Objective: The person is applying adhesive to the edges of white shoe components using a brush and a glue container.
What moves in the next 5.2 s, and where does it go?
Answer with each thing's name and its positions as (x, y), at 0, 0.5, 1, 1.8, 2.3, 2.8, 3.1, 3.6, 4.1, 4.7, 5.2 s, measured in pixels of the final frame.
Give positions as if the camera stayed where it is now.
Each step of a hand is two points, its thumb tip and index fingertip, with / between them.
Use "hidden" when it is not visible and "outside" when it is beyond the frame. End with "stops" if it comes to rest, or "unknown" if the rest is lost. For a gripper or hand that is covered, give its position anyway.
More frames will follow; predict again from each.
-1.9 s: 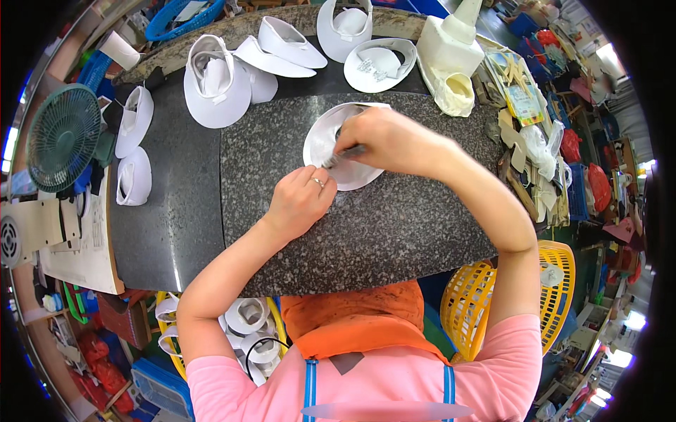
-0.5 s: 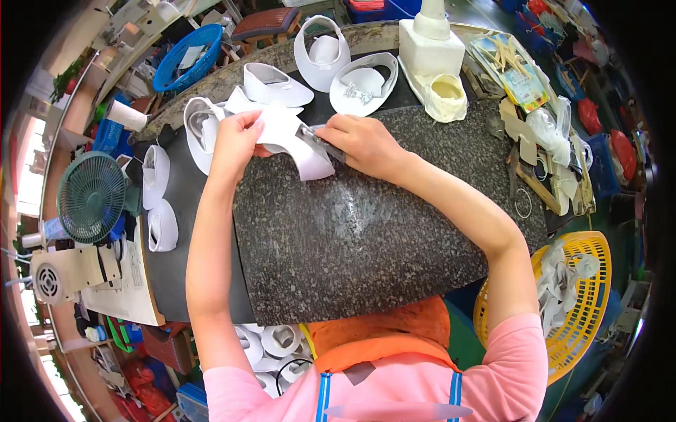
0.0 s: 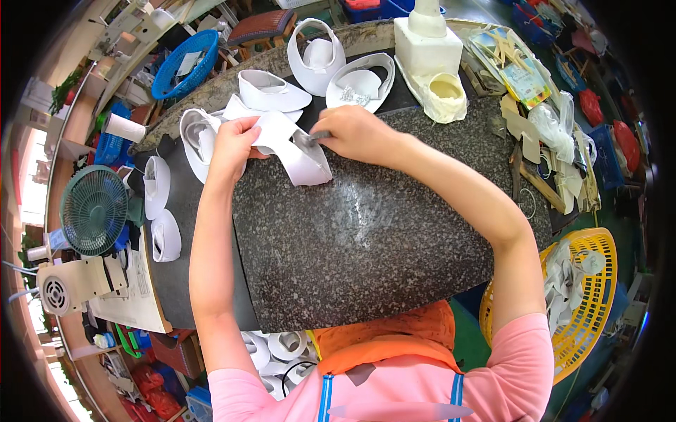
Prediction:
dark flat glue brush: (315, 138) (324, 154) (274, 237) (313, 237) (336, 232) (345, 250) (378, 224) (397, 213) (453, 78) (416, 138) (343, 200)
white shoe upper: (292, 148) (267, 197) (258, 220) (184, 362) (240, 374) (236, 356) stops
white shoe upper: (165, 235) (165, 235) (165, 235) (165, 235) (165, 235) (165, 235) (196, 277) (231, 261) (263, 204) (343, 169) (341, 167)
left hand: (263, 125)/(269, 118) (236, 206)/(236, 184) (238, 235)/(236, 220) (193, 374)/(185, 365) (264, 382)/(266, 381) (172, 255)/(160, 246) (154, 235)/(166, 236) (218, 276)/(207, 251) (257, 230)/(257, 225) (326, 220)/(327, 207) (331, 222)/(325, 211)
right hand: (331, 144)/(318, 137) (321, 160)/(309, 142) (287, 240)/(266, 233) (315, 238)/(297, 223) (342, 233)/(324, 223) (345, 249)/(334, 237) (375, 223)/(364, 212) (397, 207)/(386, 198) (446, 77)/(457, 76) (420, 136)/(410, 127) (368, 200)/(339, 198)

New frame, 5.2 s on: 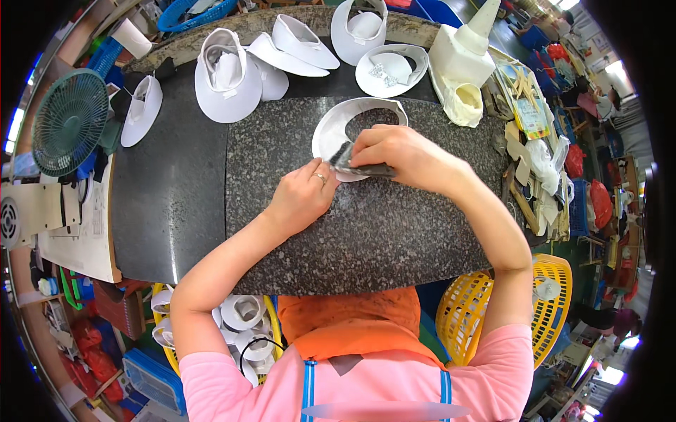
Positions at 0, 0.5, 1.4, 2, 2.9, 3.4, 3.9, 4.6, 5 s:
dark flat glue brush: (359, 164) (390, 146) (352, 135) (347, 141) (312, 164) (399, 166) (396, 160) (394, 177) (429, 180)
white shoe upper: (354, 135) (355, 138) (316, 145) (318, 132) (294, 139) (166, 260) (146, 354) (183, 371) (183, 371)
left hand: (334, 185)/(332, 172) (331, 181)/(334, 171) (277, 144)/(281, 135) (328, 84)/(329, 85) (257, 156)/(258, 139) (137, 287)/(133, 268) (160, 375)/(152, 370) (133, 272)/(127, 269) (160, 114)/(149, 112)
right hand: (383, 170)/(357, 160) (402, 147)/(386, 140) (373, 150)/(363, 138) (355, 143)/(350, 129) (328, 175)/(310, 161) (403, 169)/(396, 144) (398, 159)/(389, 139) (401, 177)/(389, 161) (433, 182)/(426, 164)

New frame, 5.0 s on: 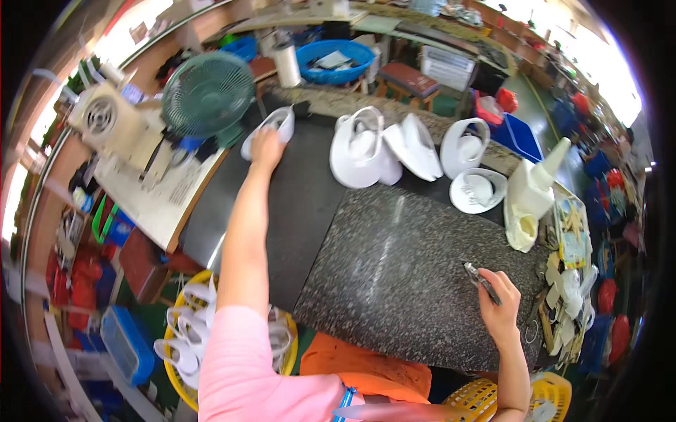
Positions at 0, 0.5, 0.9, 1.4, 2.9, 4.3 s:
dark flat glue brush: (482, 283) (431, 261) (407, 266) (385, 267) (432, 215) (445, 243)
white shoe upper: (270, 130) (353, 236) (381, 235) (397, 237) (427, 225) (424, 226)
left hand: (284, 144)/(275, 137) (325, 188)/(347, 206) (355, 191)/(377, 210) (368, 249)/(392, 242) (400, 245)/(413, 237) (392, 256)/(400, 245)
right hand: (484, 286)/(484, 270) (416, 276)/(411, 264) (399, 273)/(402, 252) (401, 271)/(399, 262) (439, 226)/(437, 215) (456, 244)/(445, 239)

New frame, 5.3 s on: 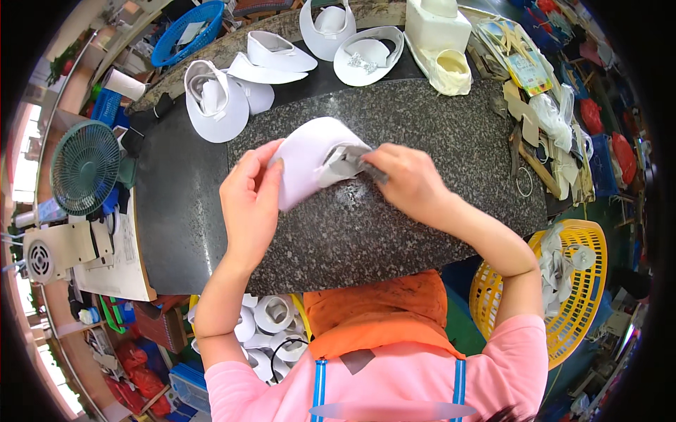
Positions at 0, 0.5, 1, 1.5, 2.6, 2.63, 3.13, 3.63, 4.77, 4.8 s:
dark flat glue brush: (361, 164) (372, 129) (412, 101) (321, 133) (350, 187) (352, 185) (372, 180) (384, 187) (286, 239) (289, 243)
white shoe upper: (320, 160) (343, 113) (337, 114) (291, 184) (185, 386) (187, 389) (252, 390) stops
white shoe upper: (215, 104) (215, 104) (215, 104) (215, 104) (215, 104) (215, 104) (215, 104) (215, 104) (280, 202) (283, 201)
left hand: (281, 161)/(284, 143) (355, 62)/(355, 61) (331, 67)/(334, 65) (251, 191)/(255, 173) (195, 396)/(187, 395) (201, 399)/(192, 398) (276, 384)/(278, 384) (196, 228)/(181, 210) (224, 226)/(238, 185) (228, 227)/(244, 188)
right hand: (380, 173)/(368, 161) (388, 135)/(377, 122) (417, 98)/(408, 72) (321, 145)/(310, 124) (350, 186)/(329, 172) (351, 185)/(331, 171) (376, 179)/(356, 166) (391, 187)/(374, 173) (294, 223)/(281, 222) (299, 229)/(285, 229)

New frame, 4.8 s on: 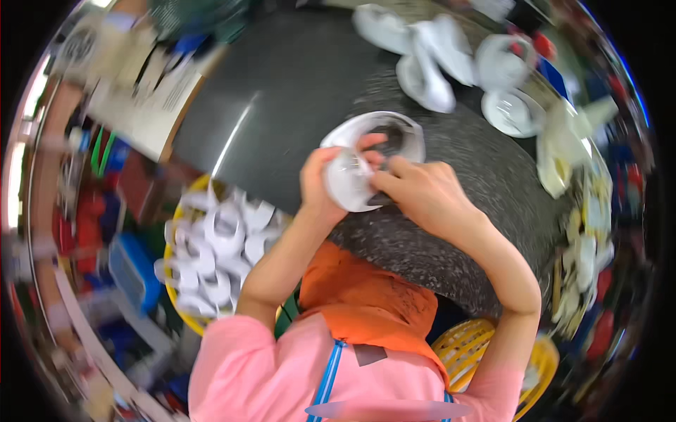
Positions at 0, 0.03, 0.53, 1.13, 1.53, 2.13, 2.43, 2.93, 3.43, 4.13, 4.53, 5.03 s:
dark flat glue brush: (382, 196) (380, 201) (475, 191) (552, 184) (582, 182) (542, 184) (490, 146) (499, 160) (498, 173) (506, 188) (474, 198) (479, 166)
white shoe upper: (371, 159) (373, 160) (382, 170) (374, 180) (382, 145) (472, 153) (471, 151) (474, 155) (472, 154) (448, 147) (420, 153) (438, 143)
left hand: (338, 141)/(366, 118) (339, 145)/(366, 124) (357, 226)/(358, 182) (351, 227)/(369, 203) (375, 188)/(397, 177) (451, 176)/(464, 170) (452, 177)/(464, 169) (449, 176)/(457, 169) (448, 178)/(454, 172) (442, 135)/(442, 129) (451, 120)/(454, 106) (482, 107)/(482, 106)
right hand: (399, 189)/(391, 179) (397, 196)/(388, 188) (400, 216)/(398, 211) (437, 216)/(443, 212) (583, 181)/(588, 173) (539, 186)/(538, 175) (500, 151)/(498, 133) (502, 171)/(495, 154) (507, 182)/(497, 170) (502, 191)/(506, 177) (472, 204)/(471, 191) (483, 169)/(485, 155)

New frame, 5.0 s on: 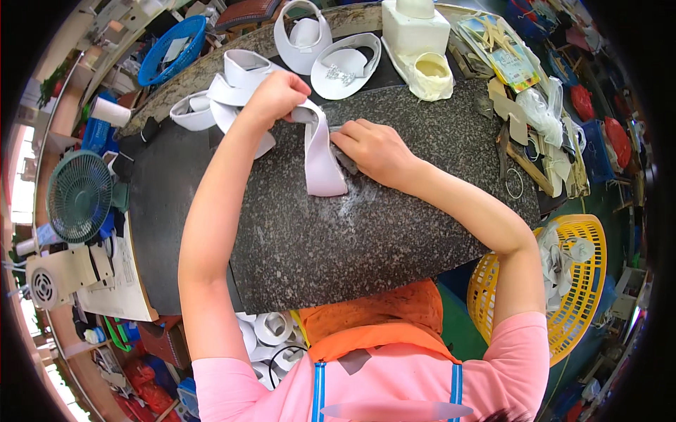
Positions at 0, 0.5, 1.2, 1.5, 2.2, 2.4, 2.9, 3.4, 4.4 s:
dark flat glue brush: (342, 154) (400, 95) (271, 252) (284, 271) (330, 231) (333, 232) (460, 55) (446, 55) (442, 60)
white shoe upper: (321, 149) (274, 146) (265, 228) (259, 231) (222, 399) (248, 388) hidden hidden hidden
white shoe upper: (237, 126) (237, 126) (237, 126) (237, 126) (237, 126) (237, 126) (237, 126) (229, 147) (171, 216)
white shoe upper: (229, 93) (229, 93) (229, 93) (229, 93) (229, 93) (229, 93) (229, 93) (225, 126) (231, 155)
left hand: (308, 98)/(310, 94) (229, 146)/(229, 120) (246, 258)/(223, 244) (240, 260)/(221, 245) (237, 408)/(237, 414) (258, 391)/(263, 395) (189, 266)/(182, 251) (198, 148)/(199, 130) (220, 167)/(207, 133)
right hand: (349, 152)/(338, 140) (395, 101)/(400, 61) (284, 250)/(262, 246) (303, 267)/(265, 257) (348, 202)/(329, 181) (354, 206)/(331, 193) (460, 56)/(460, 44) (448, 47)/(475, 38) (284, 182)/(280, 143)

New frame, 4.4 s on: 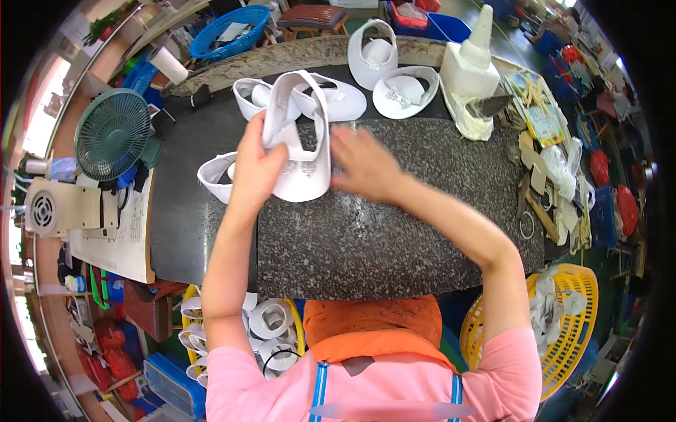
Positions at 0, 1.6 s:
white shoe upper: (297, 137) (337, 202)
left hand: (284, 145)/(279, 111) (345, 258)/(343, 227)
right hand: (331, 178)/(336, 143) (473, 133)/(485, 127)

